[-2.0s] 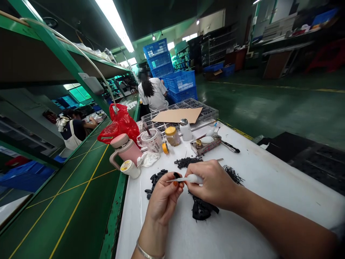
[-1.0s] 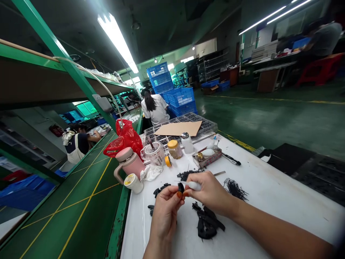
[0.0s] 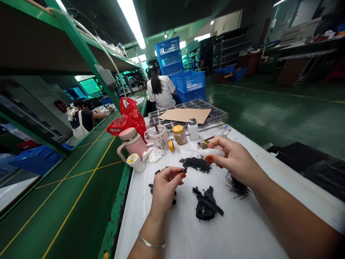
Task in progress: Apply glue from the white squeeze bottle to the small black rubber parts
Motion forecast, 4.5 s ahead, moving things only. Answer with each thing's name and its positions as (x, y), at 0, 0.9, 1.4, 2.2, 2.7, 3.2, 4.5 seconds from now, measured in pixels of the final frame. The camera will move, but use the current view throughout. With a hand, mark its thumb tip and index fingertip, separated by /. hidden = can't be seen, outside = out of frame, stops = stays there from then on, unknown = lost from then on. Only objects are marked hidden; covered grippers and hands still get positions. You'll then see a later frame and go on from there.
white squeeze glue bottle: (213, 154) (209, 156) (213, 152) (209, 155) (214, 148) (202, 167) (210, 161)
small black rubber part: (184, 171) (186, 174) (187, 172) (187, 173) (186, 172) (184, 173) (196, 169)
left hand: (186, 172)/(184, 170) (187, 176)/(187, 173) (187, 176)/(187, 173) (187, 174)/(187, 172) (186, 175)/(186, 173) (184, 176)/(176, 166) (183, 173)/(177, 162)
right hand: (205, 154)/(208, 151) (201, 157)/(203, 158) (207, 152)/(207, 154) (201, 155)/(205, 157) (210, 147)/(210, 148) (190, 166)/(192, 171) (194, 164)/(198, 170)

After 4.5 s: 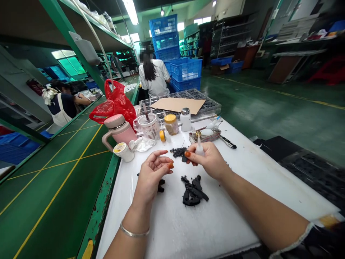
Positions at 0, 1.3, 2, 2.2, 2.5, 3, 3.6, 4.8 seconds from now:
white squeeze glue bottle: (200, 151) (207, 145) (198, 162) (197, 162) (196, 166) (195, 167) (195, 166) (194, 164)
small black rubber part: (185, 158) (192, 152) (182, 168) (182, 169) (181, 169) (180, 169) (181, 169) (183, 174)
left hand: (172, 163)/(167, 152) (178, 154)/(176, 155) (173, 164)/(171, 160) (173, 163)/(172, 161) (174, 162)/(175, 163) (175, 163)/(176, 165) (176, 164)/(176, 166) (178, 169)/(176, 170)
right hand: (184, 154)/(188, 159) (192, 146)/(196, 154) (181, 163)/(188, 173) (181, 163)/(188, 173) (181, 167)/(190, 175) (181, 168)/(188, 175) (182, 167)/(189, 175) (182, 170)/(190, 177)

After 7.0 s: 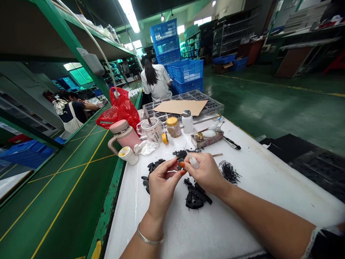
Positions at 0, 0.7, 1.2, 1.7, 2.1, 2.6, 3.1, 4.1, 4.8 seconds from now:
white squeeze glue bottle: (194, 163) (206, 143) (209, 140) (221, 170) (220, 168) (204, 158) (188, 165) (191, 163) (202, 145)
small black rubber part: (180, 164) (163, 167) hidden hidden hidden hidden hidden hidden hidden
small black rubber part: hidden hidden (160, 166) (153, 159) (165, 160) (172, 165) (172, 165) (176, 165) (176, 165)
left hand: (181, 170)/(176, 159) (167, 165)/(171, 163) (163, 167)/(165, 164) (157, 158)/(154, 153) (165, 162)/(164, 152) (173, 169)/(173, 158) (173, 168)/(170, 163) (178, 170)/(176, 164) (177, 168)/(175, 165)
right hand: (181, 164)/(186, 172) (196, 144)/(199, 150) (202, 143)/(203, 148) (227, 175)/(225, 176) (221, 171)/(219, 172) (195, 160)/(188, 160) (181, 167)/(177, 167) (180, 166)/(183, 166) (198, 144)/(198, 137)

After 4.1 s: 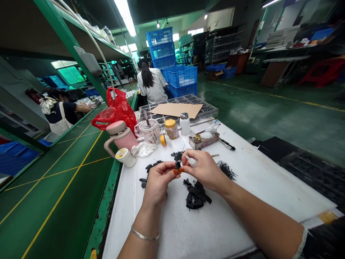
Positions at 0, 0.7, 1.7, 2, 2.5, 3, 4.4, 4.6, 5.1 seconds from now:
white squeeze glue bottle: (192, 163) (203, 145) (203, 149) (203, 148) (203, 148) (203, 148) (204, 149) (204, 149) (207, 146)
right hand: (181, 166)/(185, 166) (200, 144)/(198, 137) (195, 150)/(197, 152) (196, 150)/(197, 151) (195, 151)/(197, 151) (195, 152)/(197, 152) (195, 152)/(197, 152) (196, 152)/(198, 153) (204, 144)/(204, 148)

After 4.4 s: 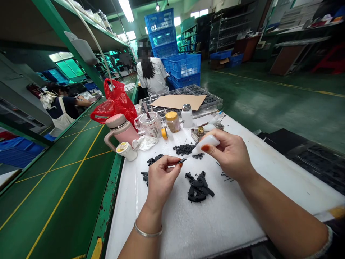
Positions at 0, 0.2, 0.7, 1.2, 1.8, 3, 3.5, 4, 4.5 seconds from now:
white squeeze glue bottle: (208, 142) (208, 142) (212, 138) (199, 148) (194, 158) (203, 150) (201, 155) (199, 157) (199, 163)
small black rubber part: (182, 160) (182, 161) (182, 161) (178, 158) (182, 164) (191, 158) (187, 165) (185, 169) (183, 172)
left hand: (181, 164)/(180, 161) (182, 164)/(181, 161) (182, 164)/(180, 161) (178, 162)/(176, 158) (182, 166)/(179, 157) (169, 160)/(172, 161) (175, 159)/(169, 160) (175, 163)/(173, 163) (176, 163)/(177, 167)
right hand: (198, 145)/(201, 146) (199, 145)/(201, 146) (208, 137)/(208, 141) (188, 153)/(190, 147) (182, 161)/(185, 162) (189, 154)/(194, 159) (185, 159)/(190, 167) (184, 163)/(189, 171) (182, 172)/(188, 176)

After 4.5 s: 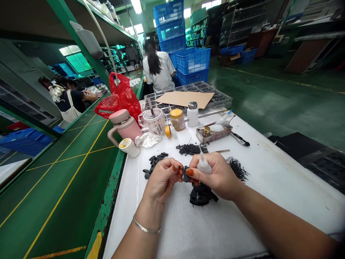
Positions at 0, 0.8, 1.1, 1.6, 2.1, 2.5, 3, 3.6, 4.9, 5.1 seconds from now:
white squeeze glue bottle: (204, 167) (205, 165) (206, 166) (207, 167) (206, 168) (206, 168) (206, 169) (204, 168) (205, 175) (203, 171)
small black rubber part: (187, 175) (187, 174) (188, 177) (189, 180) (188, 182) (189, 183) (189, 185) (190, 186) hidden hidden
left hand: (179, 164)/(180, 168) (181, 168)/(177, 166) (180, 169)/(178, 169) (183, 171)/(180, 174) (184, 173)/(178, 176) (184, 171)/(178, 174) (184, 174)/(178, 177) (185, 175)/(180, 179) unknown
right hand: (185, 175)/(191, 179) (186, 172)/(192, 177) (187, 175)/(193, 179) (188, 181)/(194, 183) (188, 184)/(195, 185) (188, 183)/(194, 185) (188, 184)/(195, 186) (188, 182)/(194, 185) (200, 190)/(204, 188) (199, 188)/(205, 181)

